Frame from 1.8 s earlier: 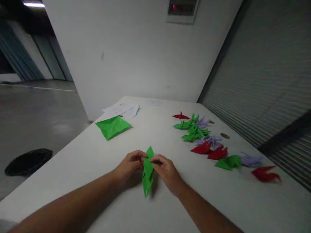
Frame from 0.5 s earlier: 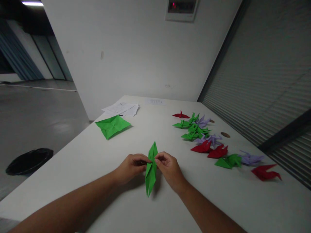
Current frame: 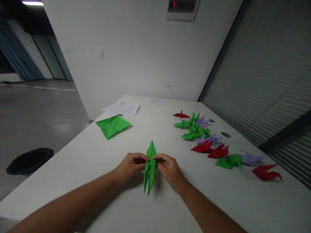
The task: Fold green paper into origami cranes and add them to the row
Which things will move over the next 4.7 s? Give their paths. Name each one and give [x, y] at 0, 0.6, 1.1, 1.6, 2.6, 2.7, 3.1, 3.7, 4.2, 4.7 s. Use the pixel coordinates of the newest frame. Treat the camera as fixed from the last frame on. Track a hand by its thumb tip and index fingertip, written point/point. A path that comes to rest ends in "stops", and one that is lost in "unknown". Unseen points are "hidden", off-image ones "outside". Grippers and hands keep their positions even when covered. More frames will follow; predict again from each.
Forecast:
left hand: [150, 165]/[149, 162] [150, 164]/[149, 165] [150, 164]/[143, 156] [150, 165]/[145, 159] [150, 165]/[144, 158] [151, 165]/[145, 158] [151, 164]/[144, 161] [151, 166]/[146, 162] [150, 167]/[146, 161] [150, 166]/[147, 163]
right hand: [156, 164]/[153, 160] [152, 165]/[150, 155] [151, 165]/[158, 153] [150, 167]/[153, 160] [151, 167]/[153, 161] [151, 166]/[152, 162] [150, 165]/[150, 162] [149, 165]/[151, 166] [149, 169]/[152, 169] [154, 172]/[153, 173]

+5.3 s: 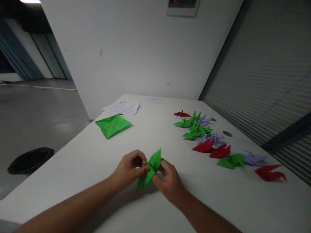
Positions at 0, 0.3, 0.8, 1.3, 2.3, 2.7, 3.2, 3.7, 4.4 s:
left hand: [150, 169]/[145, 163] [149, 168]/[146, 162] [150, 169]/[146, 162] [150, 170]/[146, 163] [150, 161]/[144, 163] [149, 163]/[149, 164] [152, 166]/[147, 169] [153, 168]/[151, 169] [152, 167]/[150, 164]
right hand: [151, 175]/[151, 171] [151, 173]/[149, 168] [150, 172]/[155, 165] [149, 170]/[152, 167] [148, 168]/[156, 169] [150, 167]/[157, 168] [152, 168]/[158, 170] [153, 167]/[157, 170] [151, 167]/[155, 169]

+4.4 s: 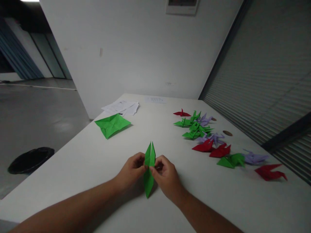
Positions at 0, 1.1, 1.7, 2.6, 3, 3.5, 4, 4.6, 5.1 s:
green origami paper crane: [149, 170] [147, 170] [149, 168] [150, 168] [151, 167] [150, 169] [149, 168] [153, 164] [152, 159]
left hand: [152, 166]/[150, 164] [147, 161]/[138, 159] [147, 168]/[149, 160] [147, 169]/[150, 160] [148, 168]/[149, 161] [150, 166]/[147, 166] [149, 162]/[141, 162] [146, 159]/[141, 163] [149, 166]/[154, 162]
right hand: [151, 167]/[155, 168] [150, 166]/[152, 167] [155, 164]/[151, 161] [153, 165]/[151, 161] [150, 169]/[152, 164] [151, 164]/[155, 163] [151, 163]/[155, 158] [155, 163]/[158, 152] [157, 166]/[153, 164]

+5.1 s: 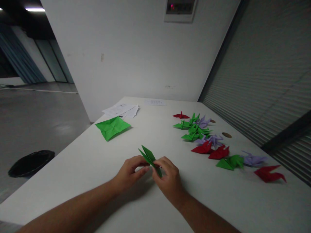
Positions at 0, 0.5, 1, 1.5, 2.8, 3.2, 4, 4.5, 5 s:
green origami paper crane: [151, 161] [148, 161] [148, 171] [147, 171] [150, 160] stops
left hand: [148, 168]/[153, 164] [148, 165]/[150, 162] [147, 161]/[147, 154] [146, 162]/[145, 161] [149, 170]/[143, 158] [149, 169]/[142, 158] [147, 165]/[142, 164] [149, 167]/[151, 168] [150, 170]/[149, 167]
right hand: [156, 167]/[152, 166] [150, 173]/[147, 169] [156, 170]/[146, 166] [151, 174]/[146, 168] [150, 169]/[156, 165] [152, 168]/[157, 164] [150, 171]/[154, 166] [148, 177]/[151, 169] [150, 170]/[153, 167]

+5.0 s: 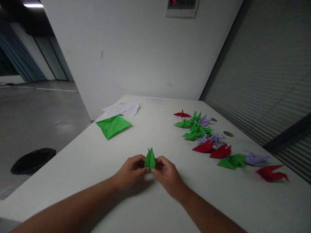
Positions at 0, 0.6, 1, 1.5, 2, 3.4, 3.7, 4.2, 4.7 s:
left hand: [151, 169]/[150, 166] [150, 167]/[143, 163] [150, 166]/[141, 160] [148, 164]/[141, 161] [149, 166]/[147, 165] [149, 166]/[146, 165] [151, 168]/[151, 168] [148, 163]/[148, 162] [148, 165]/[145, 162]
right hand: [151, 169]/[154, 166] [151, 167]/[156, 165] [152, 165]/[158, 163] [152, 165]/[157, 163] [154, 166]/[154, 162] [154, 167]/[159, 162] [153, 172]/[152, 167] [154, 173]/[148, 165] [155, 166]/[157, 163]

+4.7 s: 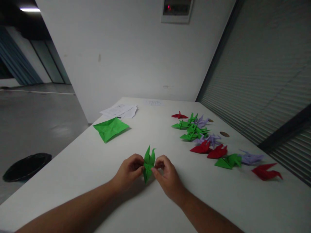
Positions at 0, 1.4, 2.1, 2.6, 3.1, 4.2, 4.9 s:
green origami paper crane: [148, 164] [148, 166] [149, 166] [149, 170] [151, 179] [151, 177] [151, 176]
left hand: [147, 167]/[144, 165] [148, 170]/[145, 170] [148, 170]/[146, 171] [149, 171]/[146, 171] [151, 178]/[149, 178] stops
right hand: [154, 169]/[156, 166] [152, 170]/[150, 168] [152, 171]/[151, 171] [156, 166]/[156, 162] [161, 161]/[159, 163] [160, 163]/[159, 162] [155, 161]/[156, 161]

